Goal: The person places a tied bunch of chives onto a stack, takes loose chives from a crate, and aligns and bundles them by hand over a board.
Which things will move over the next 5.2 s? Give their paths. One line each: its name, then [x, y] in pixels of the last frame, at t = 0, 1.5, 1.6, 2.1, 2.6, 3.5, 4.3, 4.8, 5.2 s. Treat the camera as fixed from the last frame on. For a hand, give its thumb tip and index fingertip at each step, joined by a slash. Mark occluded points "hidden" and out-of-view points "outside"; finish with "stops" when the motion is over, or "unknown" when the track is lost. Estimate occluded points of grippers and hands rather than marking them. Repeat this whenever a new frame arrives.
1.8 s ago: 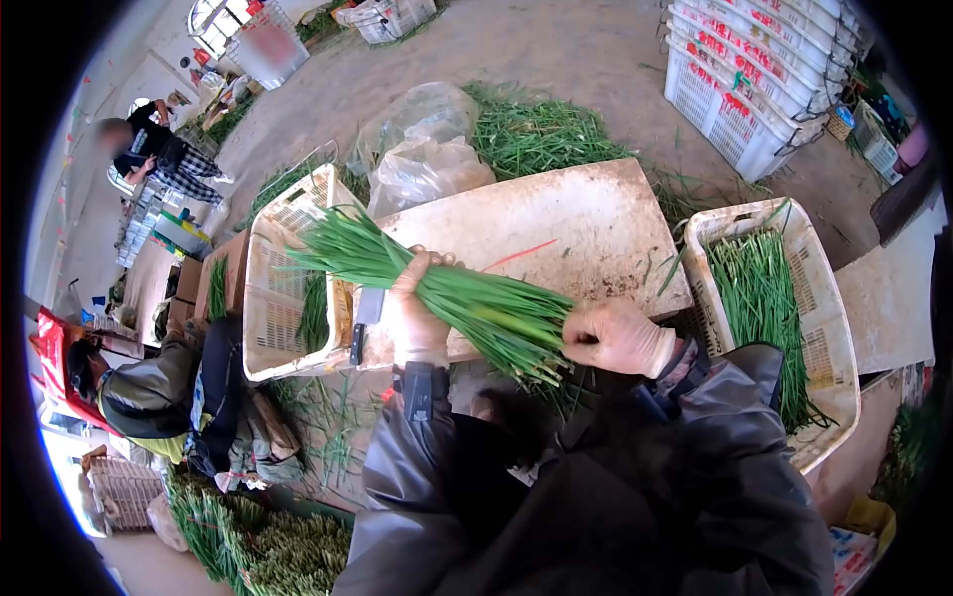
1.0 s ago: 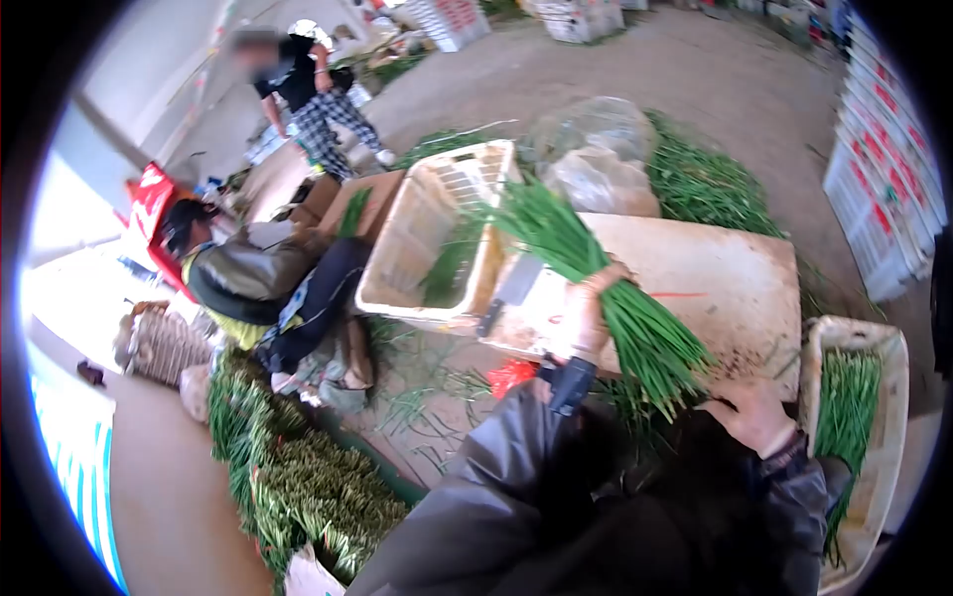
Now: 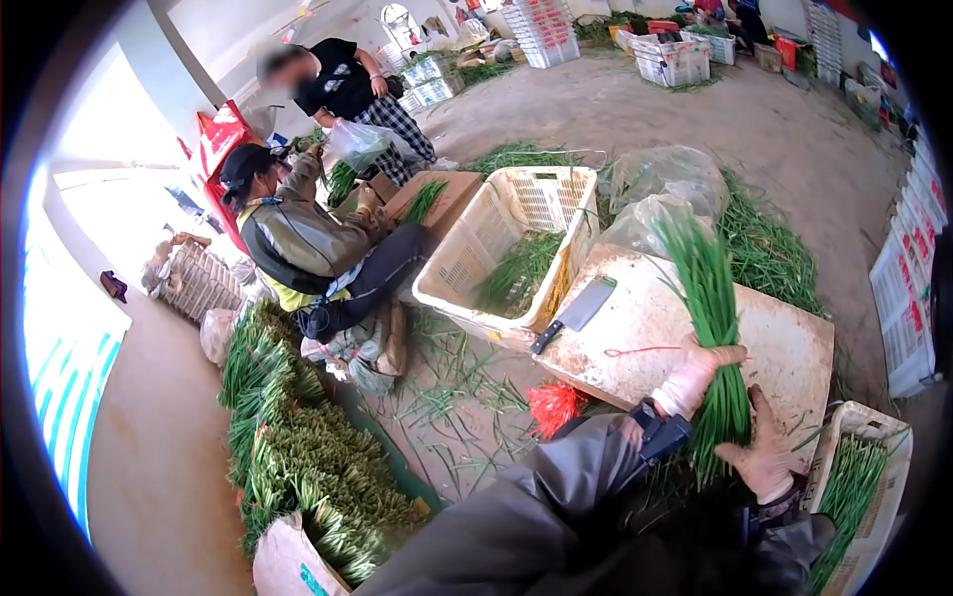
bunch of green chives: [715, 346] [769, 398] [757, 402] [738, 381] [737, 360] [730, 352] [737, 361] stops
left hand: [743, 349]/[737, 338] [760, 429]/[777, 395] [750, 435]/[776, 399] [746, 408]/[766, 395] [749, 383]/[760, 371] [740, 365]/[754, 359] [742, 360]/[759, 366] [742, 352]/[759, 361] [740, 353]/[759, 362]
right hand: [717, 450]/[760, 387] [745, 446]/[746, 419] [737, 455]/[731, 427] [737, 426]/[729, 411] [766, 404]/[753, 403] [764, 407]/[746, 387] [746, 424]/[744, 394] stops

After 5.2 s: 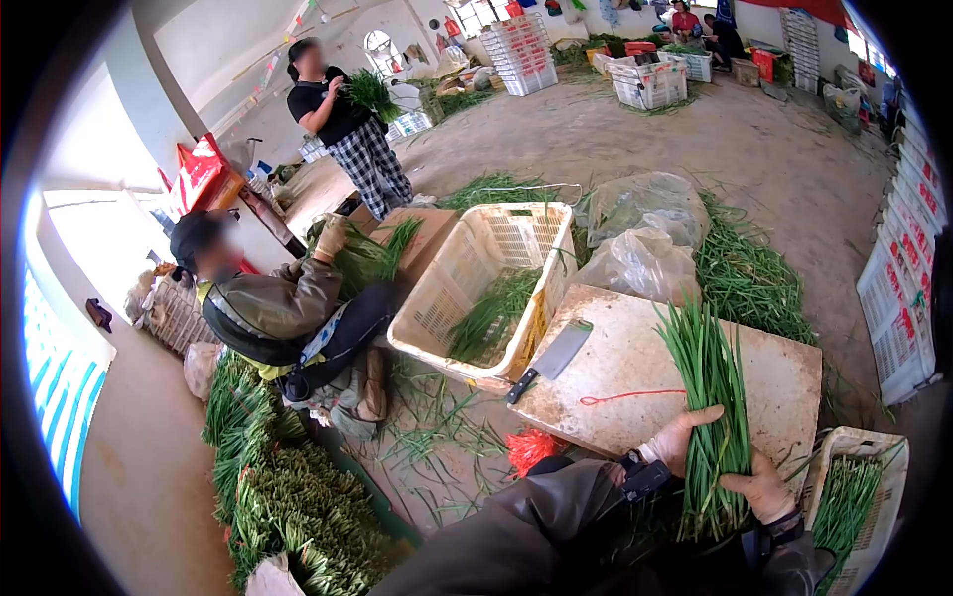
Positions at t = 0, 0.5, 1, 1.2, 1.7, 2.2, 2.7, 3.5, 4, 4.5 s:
bunch of green chives: [715, 417] [714, 423] [710, 430] [707, 428] [706, 432] [698, 431] [701, 422] [696, 421] [687, 413] [701, 425]
yellowed chive leaf: hidden [718, 462] [705, 467] [700, 473] [721, 483] [805, 430] stops
left hand: [719, 408]/[739, 414] [709, 399]/[729, 400] [712, 398]/[731, 386] [712, 397]/[726, 381] [710, 400]/[724, 405] [693, 396]/[715, 392] [693, 387]/[709, 375] [693, 387]/[702, 373] [691, 384]/[701, 362] [702, 397]/[723, 380]
right hand: [721, 479]/[723, 445] [738, 469]/[730, 454] [725, 475]/[720, 459] [747, 458]/[756, 430] [749, 468]/[751, 464] [727, 507]/[735, 480] [710, 511]/[717, 508] [714, 506]/[717, 500] [726, 501]/[752, 463] [736, 492]/[732, 477]

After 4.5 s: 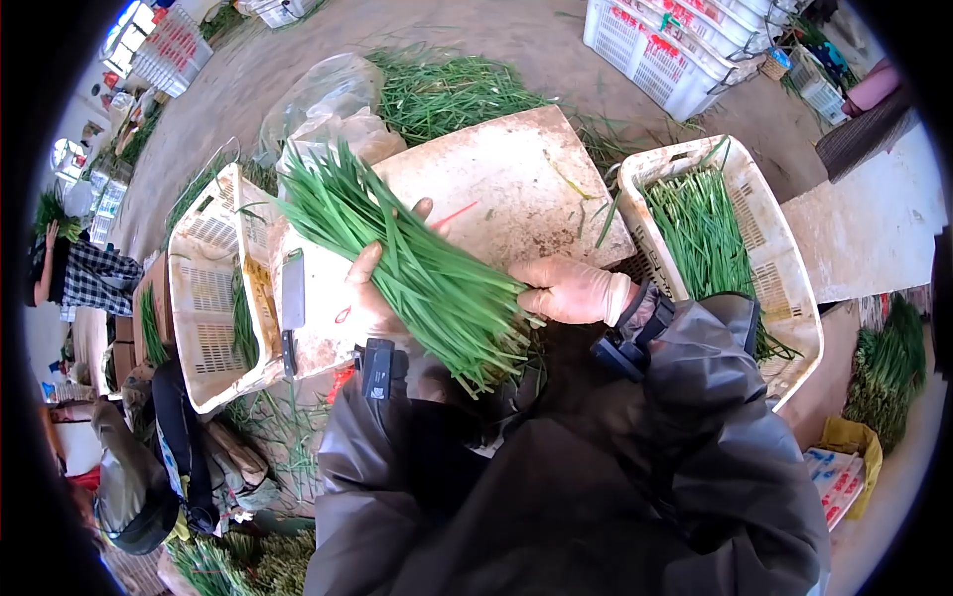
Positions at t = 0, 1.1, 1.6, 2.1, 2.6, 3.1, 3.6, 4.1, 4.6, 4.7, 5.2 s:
bunch of green chives: [410, 268] [390, 273] [375, 274] [391, 274] [403, 281] [392, 276] [391, 279] [377, 279] [365, 283] stops
left hand: [375, 246]/[399, 208] [370, 254]/[381, 237] [348, 250]/[356, 229] [365, 253]/[375, 228] [361, 259]/[389, 222] [360, 251]/[385, 235] [358, 251]/[382, 235] [339, 248]/[350, 242] [319, 258]/[330, 246] stops
right hand: [521, 300]/[508, 285] [501, 298]/[496, 269] [579, 316]/[580, 314] [478, 319]/[469, 278] [496, 307]/[487, 291] [513, 338]/[488, 334] [507, 345]/[506, 338] [581, 327]/[583, 323] [487, 350]/[494, 355] [489, 343]/[496, 353] [576, 313]/[579, 311]

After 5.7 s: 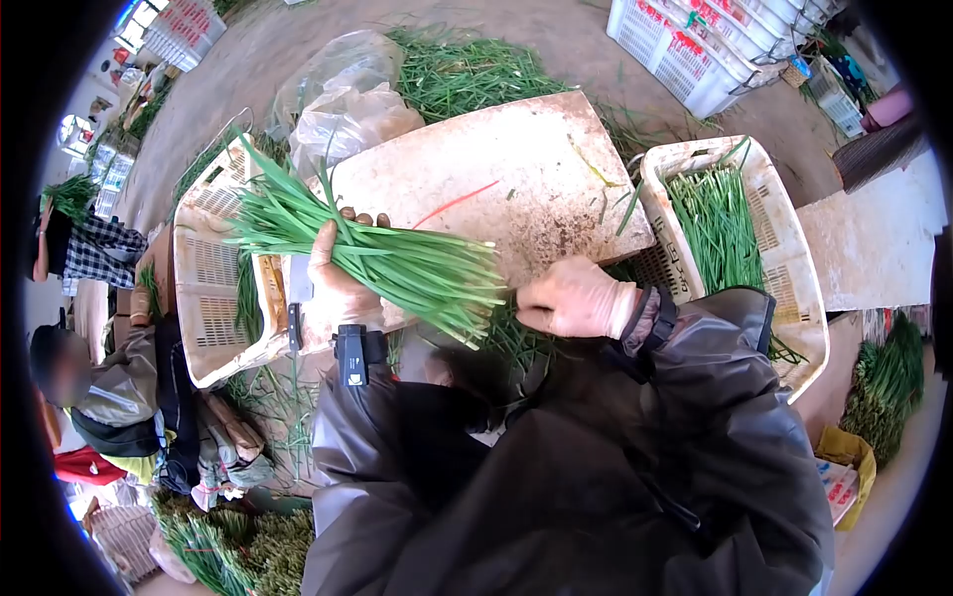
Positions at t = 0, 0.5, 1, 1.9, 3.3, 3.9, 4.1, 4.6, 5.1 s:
bunch of green chives: [372, 253] [387, 242] [383, 245] [384, 242] [401, 235] [396, 236] [399, 237] stops
left hand: [331, 222]/[344, 216] [358, 210]/[371, 204] [342, 211]/[356, 204] [340, 211]/[353, 204] [378, 205]/[383, 198] [366, 207]/[374, 201] [375, 207]/[382, 201] stops
right hand: [528, 321]/[534, 312] [502, 304]/[505, 291] [526, 335]/[515, 311] [544, 348]/[533, 345] [537, 287]/[537, 277] [534, 323]/[519, 311] [526, 305]/[502, 291] [527, 322]/[526, 306] [519, 312]/[530, 304]

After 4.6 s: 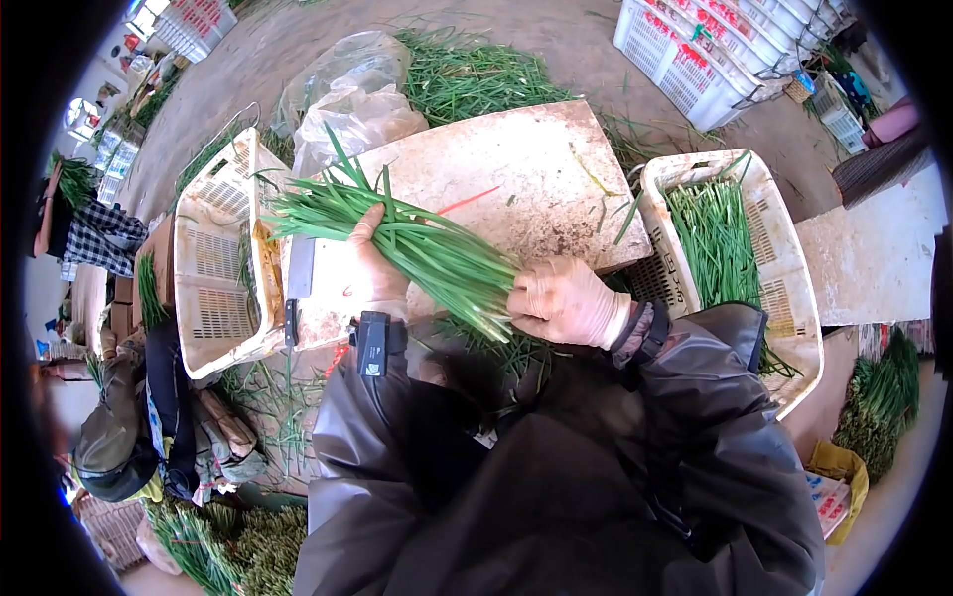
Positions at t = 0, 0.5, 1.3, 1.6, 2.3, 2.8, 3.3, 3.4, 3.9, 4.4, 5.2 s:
bunch of green chives: [402, 238] [403, 238] [394, 241] [399, 240] [383, 246] [378, 241] [397, 239] [402, 234] [404, 237] [398, 237] [390, 244]
left hand: [379, 206]/[385, 204] [383, 204]/[388, 200] [367, 208]/[370, 203] [371, 209]/[374, 204] [340, 217]/[362, 206] [351, 214]/[360, 206] [386, 209]/[393, 204] [397, 208]/[403, 204] [392, 210]/[399, 206] [377, 207]/[383, 202] [370, 210]/[376, 203]
right hand: [522, 325]/[521, 310] [514, 316]/[525, 308] [504, 294]/[519, 290] [531, 294]/[542, 293] [509, 322]/[502, 303] [524, 269]/[524, 256] [490, 302]/[484, 270] [484, 298]/[479, 264] [496, 278]/[492, 261] [523, 254]/[518, 256] [545, 282]/[550, 228]

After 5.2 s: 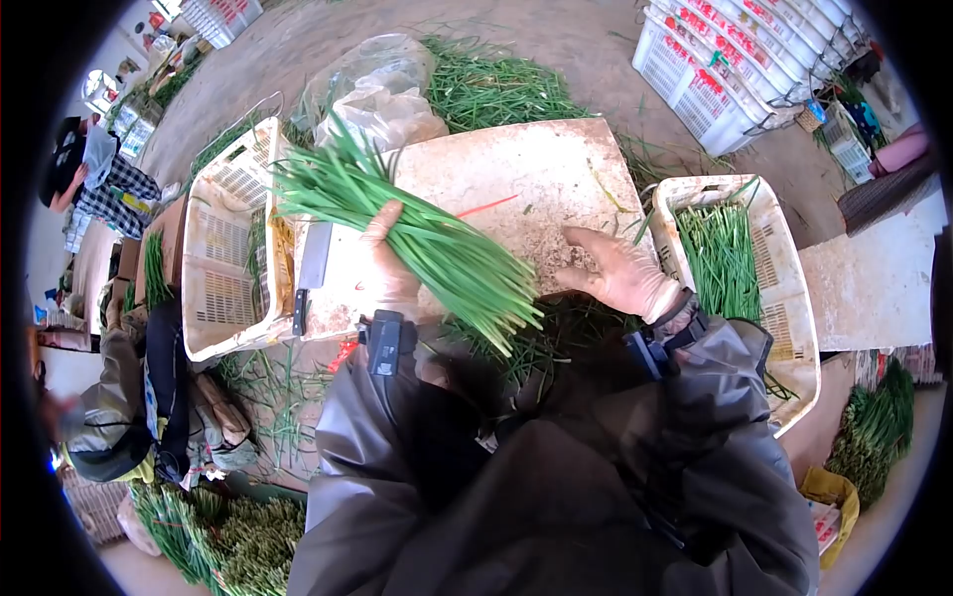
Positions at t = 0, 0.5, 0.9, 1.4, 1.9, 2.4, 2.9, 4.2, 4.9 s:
bunch of green chives: [414, 238] [487, 238] [503, 243] [505, 256] [493, 250] [506, 252] [488, 245] [492, 242] [496, 235]
left hand: [397, 204]/[403, 198] [483, 213]/[476, 191] [502, 228]/[455, 196] [501, 245]/[520, 235] [480, 222]/[503, 213] [485, 232]/[521, 213] [479, 222]/[504, 209] [495, 224]/[511, 212] [491, 216]/[515, 208]
right hand: [560, 287]/[567, 237] [500, 306]/[491, 264] [520, 276]/[500, 261] [524, 286]/[500, 265] [538, 291]/[522, 257] [552, 294]/[533, 287] [556, 293]/[564, 245] [553, 297]/[580, 294] [545, 328]/[574, 319]

